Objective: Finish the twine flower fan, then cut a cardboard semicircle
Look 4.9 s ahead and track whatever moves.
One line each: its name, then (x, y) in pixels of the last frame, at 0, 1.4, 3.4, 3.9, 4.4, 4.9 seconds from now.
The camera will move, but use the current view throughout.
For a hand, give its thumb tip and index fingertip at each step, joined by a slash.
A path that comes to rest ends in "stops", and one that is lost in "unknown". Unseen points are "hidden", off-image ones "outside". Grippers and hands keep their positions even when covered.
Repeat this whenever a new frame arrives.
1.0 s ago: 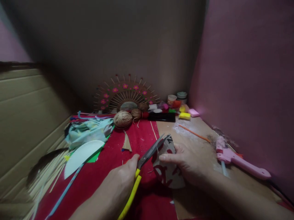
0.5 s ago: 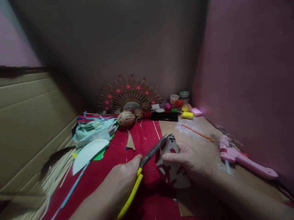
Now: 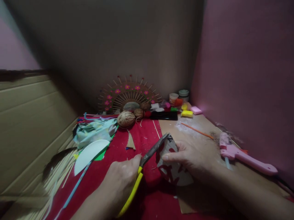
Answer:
yellow-handled scissors: (141, 166) (131, 151) (123, 143) (117, 142) (134, 150) (134, 154)
cardboard semicircle: (173, 162) (169, 160) (156, 145) (154, 152) (169, 175) (165, 153)
left hand: (137, 170)/(140, 169) (141, 154)/(140, 153) (137, 149)/(136, 144) (134, 147)/(130, 137) (144, 152)/(148, 146) (140, 159)/(138, 144)
right hand: (164, 161)/(164, 161) (161, 162)/(163, 166) (172, 134)/(164, 141) (168, 151)/(165, 149) (160, 163)/(154, 154) (171, 146)/(169, 138)

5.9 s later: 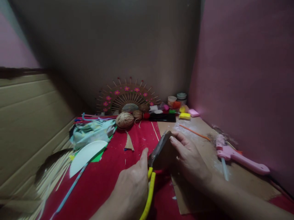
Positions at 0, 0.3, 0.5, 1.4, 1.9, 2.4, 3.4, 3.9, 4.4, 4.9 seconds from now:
yellow-handled scissors: (151, 169) (152, 169) (152, 168) (145, 162) (139, 151) (140, 152) (144, 164) (135, 153) (132, 150) (131, 150)
cardboard semicircle: (164, 153) (166, 153) (167, 156) (166, 165) (173, 200) (174, 201) (166, 159) (164, 152) (167, 147) (169, 143)
left hand: (143, 173)/(145, 150) (142, 170)/(145, 151) (143, 170)/(145, 153) (154, 163)/(153, 161) (155, 158)/(154, 154) (154, 157)/(154, 152) (146, 165)/(145, 165) (143, 157)/(141, 149) (150, 155)/(143, 143) (141, 155)/(140, 149)
right hand: (171, 137)/(168, 136) (173, 135)/(173, 141) (172, 137)/(171, 143) (169, 139)/(169, 143) (157, 166)/(154, 153) (156, 165)/(157, 163) (173, 140)/(175, 138) (175, 137)/(177, 136) (165, 151)/(162, 142) (167, 147)/(166, 135)

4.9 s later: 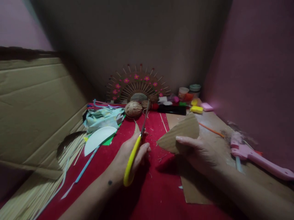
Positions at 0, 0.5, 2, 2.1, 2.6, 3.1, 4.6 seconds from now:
yellow-handled scissors: (140, 138) (143, 150) (147, 154) (147, 154) (147, 154) stops
cardboard semicircle: (180, 134) (186, 128) stops
left hand: (150, 143)/(149, 138) (148, 156)/(150, 143) (149, 158)/(152, 156) (150, 158)/(153, 157) (149, 158)/(152, 158) (149, 163)/(150, 160) (150, 164)/(151, 156)
right hand: (179, 139)/(177, 127) (186, 132)/(188, 119) (186, 133)/(192, 126) (186, 133)/(190, 123) (185, 133)/(189, 123) (185, 133)/(186, 122) (185, 132)/(187, 119)

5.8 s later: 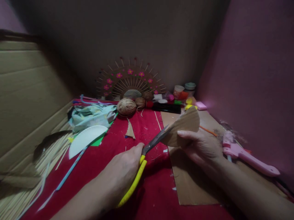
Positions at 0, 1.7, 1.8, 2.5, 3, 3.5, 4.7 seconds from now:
yellow-handled scissors: (143, 156) (144, 158) (142, 155) (145, 158) (148, 156) (148, 157) (154, 157)
cardboard semicircle: (182, 128) (181, 130) (180, 129) (179, 132) (180, 131) (176, 134) (178, 139)
left hand: (144, 163)/(145, 156) (144, 166)/(146, 157) (143, 160)/(147, 147) (143, 173)/(145, 162) (148, 159)/(150, 152) (140, 163)/(144, 159) (152, 161)/(154, 159)
right hand: (180, 133)/(181, 117) (178, 135)/(179, 120) (178, 134)/(179, 120) (177, 138)/(177, 121) (177, 138)/(177, 120) (174, 142)/(172, 124) (186, 121)/(185, 122)

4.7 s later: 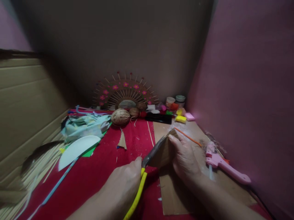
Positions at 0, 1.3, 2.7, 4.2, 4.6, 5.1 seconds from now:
yellow-handled scissors: (143, 169) (148, 168) (150, 166) (151, 162) (153, 165) (153, 164)
left hand: (140, 173)/(143, 170) (143, 173)/(141, 150) (140, 171)/(143, 159) (144, 169)/(143, 148) (145, 170)/(144, 150) (142, 169)/(145, 152)

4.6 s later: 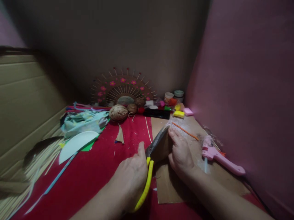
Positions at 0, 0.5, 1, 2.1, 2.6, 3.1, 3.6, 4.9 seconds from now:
yellow-handled scissors: (149, 158) (150, 158) (149, 158) (148, 158) (147, 157) (138, 143) (133, 140) (124, 135)
cardboard semicircle: (161, 146) (162, 147) (162, 148) (161, 150) (160, 150) (156, 151) (152, 153) (154, 145)
left hand: (141, 162)/(141, 144) (138, 162)/(142, 146) (142, 167)/(143, 149) (140, 169)/(143, 158) (141, 163)/(144, 161) (149, 154)/(145, 143) (145, 146)/(143, 137) (140, 143)/(134, 132)
right hand: (170, 130)/(167, 130) (169, 131)/(167, 131) (168, 130)/(168, 131) (167, 132)/(166, 134) (166, 132)/(165, 136) (166, 130)/(162, 129) (157, 145)/(156, 135) (160, 137)/(160, 132)

